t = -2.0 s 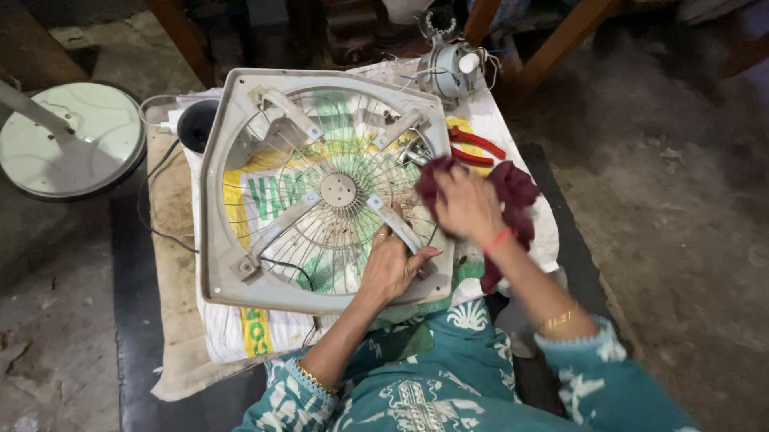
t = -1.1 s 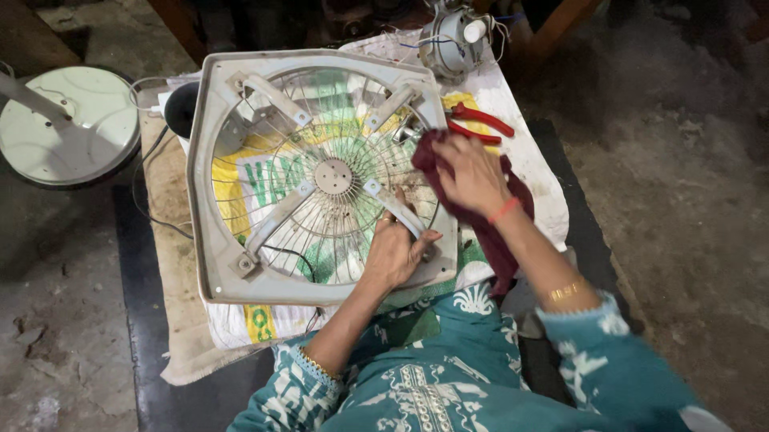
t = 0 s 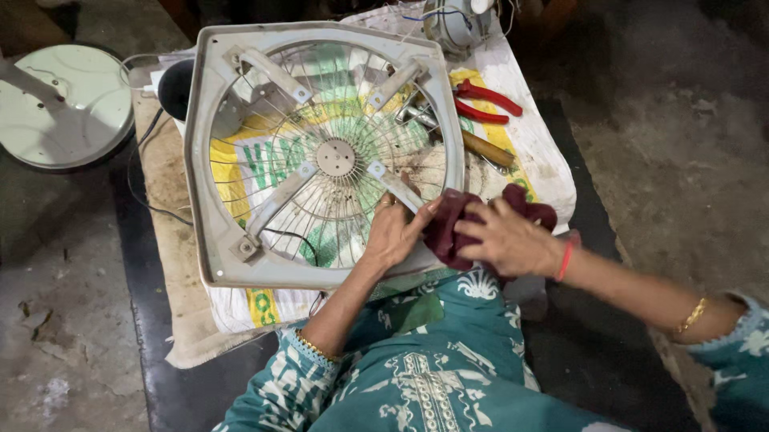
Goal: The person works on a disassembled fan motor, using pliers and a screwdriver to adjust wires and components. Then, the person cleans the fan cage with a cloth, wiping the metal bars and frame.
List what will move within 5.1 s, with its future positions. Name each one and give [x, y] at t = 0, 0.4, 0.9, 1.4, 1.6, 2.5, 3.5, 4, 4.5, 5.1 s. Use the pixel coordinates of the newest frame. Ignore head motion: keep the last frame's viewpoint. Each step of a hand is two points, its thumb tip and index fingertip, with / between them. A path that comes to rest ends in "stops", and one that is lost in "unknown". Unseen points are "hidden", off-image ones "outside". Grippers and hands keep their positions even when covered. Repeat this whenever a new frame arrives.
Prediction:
maroon cloth: [475, 226] [491, 208] [488, 209] [496, 183] [505, 189] [547, 211] [502, 257] [474, 234] [524, 211] [486, 249]
left hand: [429, 209]/[432, 198] [433, 206]/[421, 206] [435, 199]/[426, 204] [436, 201]/[424, 198] [434, 199]/[426, 194] [429, 191]/[416, 192] [422, 186]/[417, 189] [417, 208]/[434, 192] stops
right hand: [472, 255]/[450, 256] [470, 186]/[453, 179] [460, 237]/[449, 212] [454, 147]/[435, 113] [463, 172]/[443, 136] [514, 169]/[503, 158] [462, 245]/[442, 237] [429, 283]/[402, 265] [486, 225]/[459, 214] [467, 261]/[431, 240]

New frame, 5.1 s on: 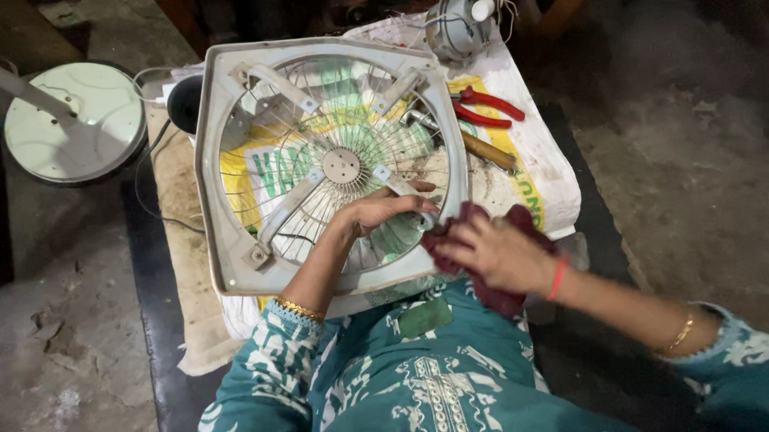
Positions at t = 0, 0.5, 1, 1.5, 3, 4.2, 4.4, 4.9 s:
grey fan cage with square frame: [341, 166] [341, 166] [342, 162] [335, 159] [340, 163] [345, 167] [326, 177] [332, 201]
maroon cloth: [493, 250] [523, 227] [449, 206] [463, 145] [463, 156] [554, 170] [522, 184] [512, 184]
left hand: [426, 207]/[436, 193] [427, 211]/[435, 196] [415, 258]/[419, 239] [448, 240]/[439, 223] [443, 220]/[436, 209] [438, 243]/[445, 228] [399, 273]/[410, 256] [368, 327]/[379, 312]
right hand: [474, 262]/[438, 242] [488, 220]/[476, 201] [398, 198]/[384, 161] [460, 67]/[465, 31] [425, 85]/[425, 65] [581, 96]/[583, 78] [524, 122]/[526, 105] [506, 133]/[507, 118]

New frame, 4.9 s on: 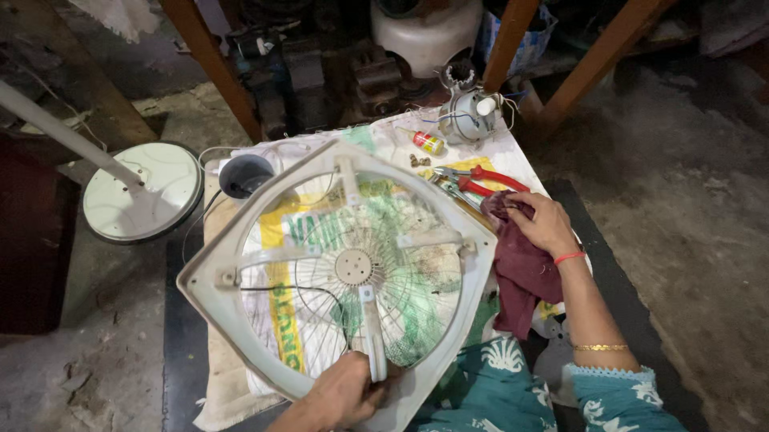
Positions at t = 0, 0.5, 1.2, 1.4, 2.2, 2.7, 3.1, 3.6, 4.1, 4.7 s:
grey fan cage with square frame: [352, 268] [344, 239] [345, 231] stops
maroon cloth: [519, 258] [526, 263] [528, 247] [546, 262] [477, 235] [494, 271] [492, 270] [479, 236] [508, 277] [519, 269]
left hand: [379, 393]/[391, 378] [312, 345]/[327, 337] [451, 303]/[420, 257] [452, 316]/[426, 262] [454, 310]/[428, 265] [456, 312]/[429, 264] [456, 311]/[432, 276] [457, 312]/[432, 266] [459, 312]/[434, 280] [458, 312]/[429, 262]
right hand: [511, 212]/[511, 199] [517, 212]/[515, 196] [534, 224]/[544, 190] [550, 249]/[544, 208] [435, 171]/[438, 166] [447, 248]/[451, 232] [446, 228]/[442, 206] [426, 188]/[425, 176] [458, 260]/[455, 246] [499, 233]/[487, 212]

